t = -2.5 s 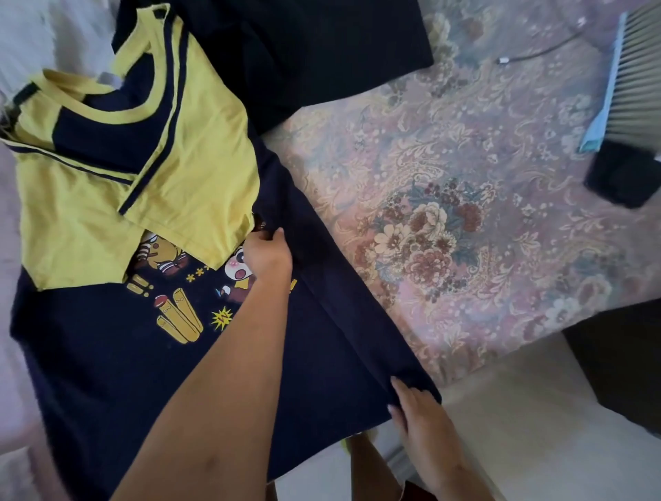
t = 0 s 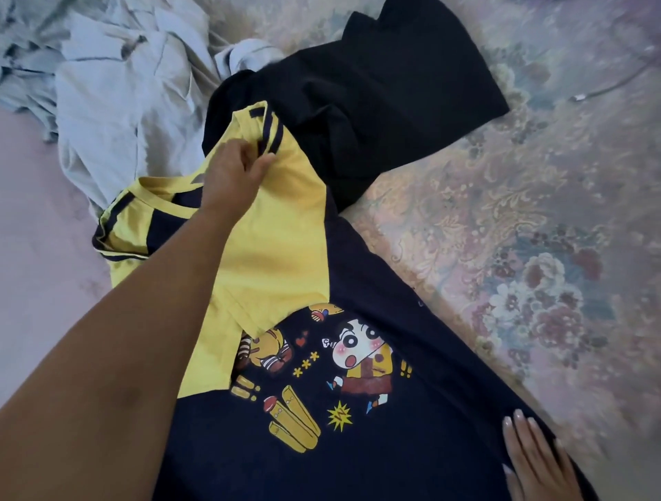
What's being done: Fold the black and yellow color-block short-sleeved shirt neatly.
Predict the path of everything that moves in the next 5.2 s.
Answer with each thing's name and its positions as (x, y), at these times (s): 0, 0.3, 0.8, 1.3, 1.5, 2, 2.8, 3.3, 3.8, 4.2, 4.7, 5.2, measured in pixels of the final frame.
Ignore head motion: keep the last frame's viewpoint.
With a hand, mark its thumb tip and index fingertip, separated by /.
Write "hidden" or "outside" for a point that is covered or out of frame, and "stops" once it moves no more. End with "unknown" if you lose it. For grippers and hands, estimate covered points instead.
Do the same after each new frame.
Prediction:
navy and yellow short-sleeved shirt: hidden (290, 360) (294, 361) (316, 357) (315, 355) (294, 364) (285, 396) (293, 381) (294, 360) (274, 353) (284, 380) (284, 407)

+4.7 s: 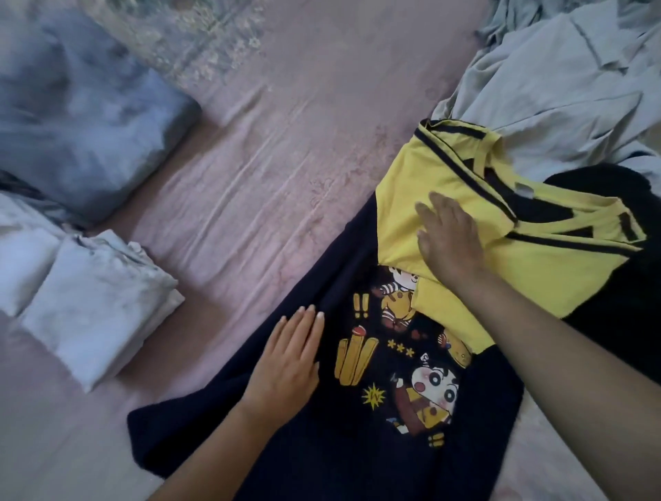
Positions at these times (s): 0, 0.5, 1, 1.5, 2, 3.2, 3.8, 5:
navy and yellow short-sleeved shirt: (398, 341) (384, 354) (387, 376) (395, 349) (394, 399) (406, 398) (405, 341) hidden
left hand: (314, 369)/(316, 322) (188, 463)/(225, 405) (214, 483)/(239, 406) (179, 465)/(219, 432) (152, 487)/(199, 471) (352, 237)/(355, 233) (358, 174)/(366, 176) unknown
right hand: (424, 231)/(421, 201) (321, 305)/(326, 273) (326, 466)/(354, 434) outside outside (580, 380)/(578, 373) (568, 323)/(553, 322) unknown

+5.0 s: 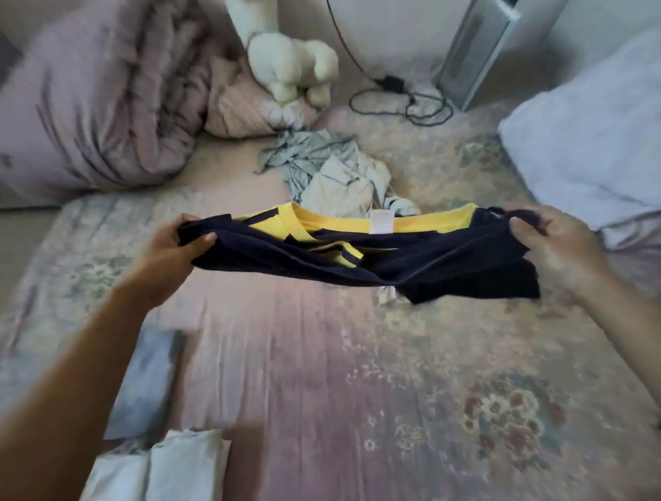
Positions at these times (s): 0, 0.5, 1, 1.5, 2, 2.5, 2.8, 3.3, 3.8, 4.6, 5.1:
navy and yellow short-sleeved shirt: (351, 253) outside hidden outside (388, 390) (376, 435) (369, 403) (369, 395) (367, 395) (364, 391) (405, 396)

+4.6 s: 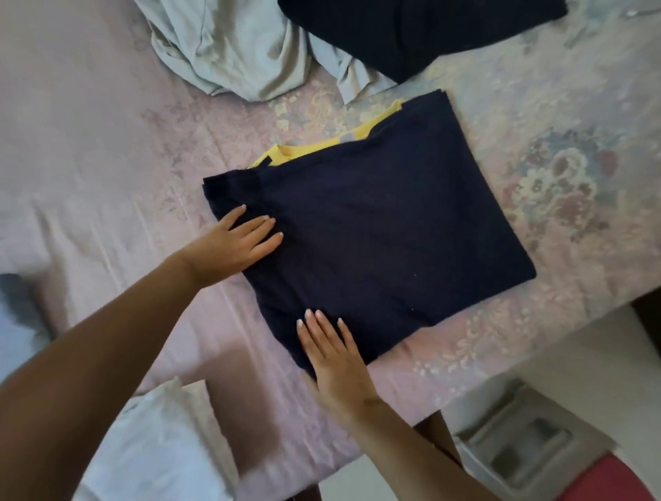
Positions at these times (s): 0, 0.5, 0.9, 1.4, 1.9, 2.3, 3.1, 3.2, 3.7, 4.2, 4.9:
navy and yellow short-sleeved shirt: (367, 232) (437, 209) (441, 205) (448, 209) (441, 203) (431, 206) (477, 253) (454, 227) (447, 224) (439, 232) (448, 240)
left hand: (233, 243)/(260, 230) (418, 123)/(417, 128) (453, 139)/(439, 139) (446, 127)/(438, 123) (447, 191)/(447, 159) (434, 271)/(447, 218) (417, 238)/(428, 239) (379, 205)/(395, 207) (382, 207)/(387, 225) (390, 184)/(364, 192) (501, 205)/(500, 204)
right hand: (296, 372)/(298, 328) (506, 254)/(500, 242) (510, 259)/(512, 264) (532, 256)/(526, 265) (483, 267)/(480, 224) (510, 275)/(477, 248) (550, 236)/(507, 235) (520, 200)/(481, 205) (506, 201)/(491, 216) (482, 180)/(483, 195) (512, 267)/(514, 264)

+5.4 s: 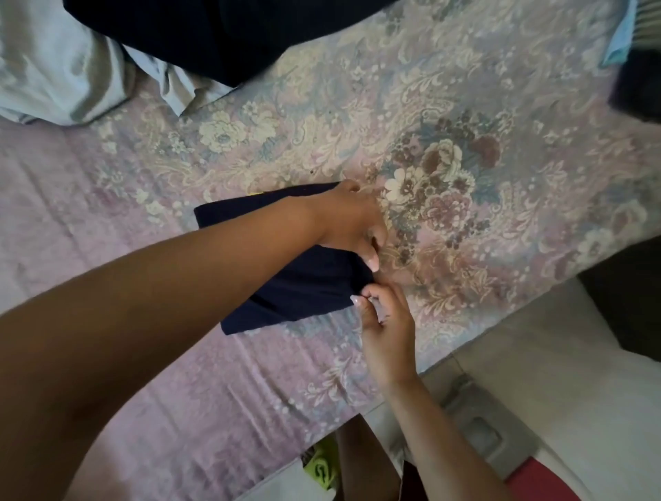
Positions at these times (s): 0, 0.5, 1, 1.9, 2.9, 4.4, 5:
navy and yellow short-sleeved shirt: (299, 269) (288, 263) (294, 265) (285, 258) (272, 259) (264, 251) (282, 240)
left hand: (377, 269)/(368, 255) (341, 238)/(342, 232) (343, 207)/(345, 201) (207, 183)/(207, 192) (230, 323)/(234, 329) (257, 304)/(252, 317) (362, 257)/(359, 250)
right hand: (357, 296)/(354, 294) (360, 296)/(359, 296) (367, 295)/(362, 295) (346, 200)/(348, 224) (187, 202)/(200, 195) (309, 168)/(313, 168) (325, 152)/(331, 161)

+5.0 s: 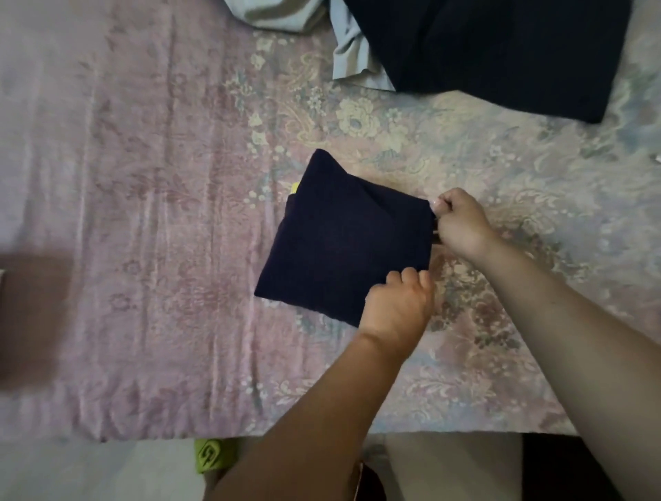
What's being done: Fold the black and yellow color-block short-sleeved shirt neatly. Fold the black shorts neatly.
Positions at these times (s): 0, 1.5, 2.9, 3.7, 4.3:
navy and yellow short-sleeved shirt: (349, 243) (353, 254) (40, 188) (22, 191) (22, 191)
black shorts: (496, 50) (496, 50) (496, 50) (496, 50) (474, 59)
left hand: (413, 307)/(414, 299) (301, 284)/(335, 248) outside (244, 144)/(242, 117) (264, 151)/(260, 113)
right hand: (434, 196)/(433, 207) (366, 335)/(357, 253) outside (359, 127)/(372, 79) (420, 3)/(429, 19)

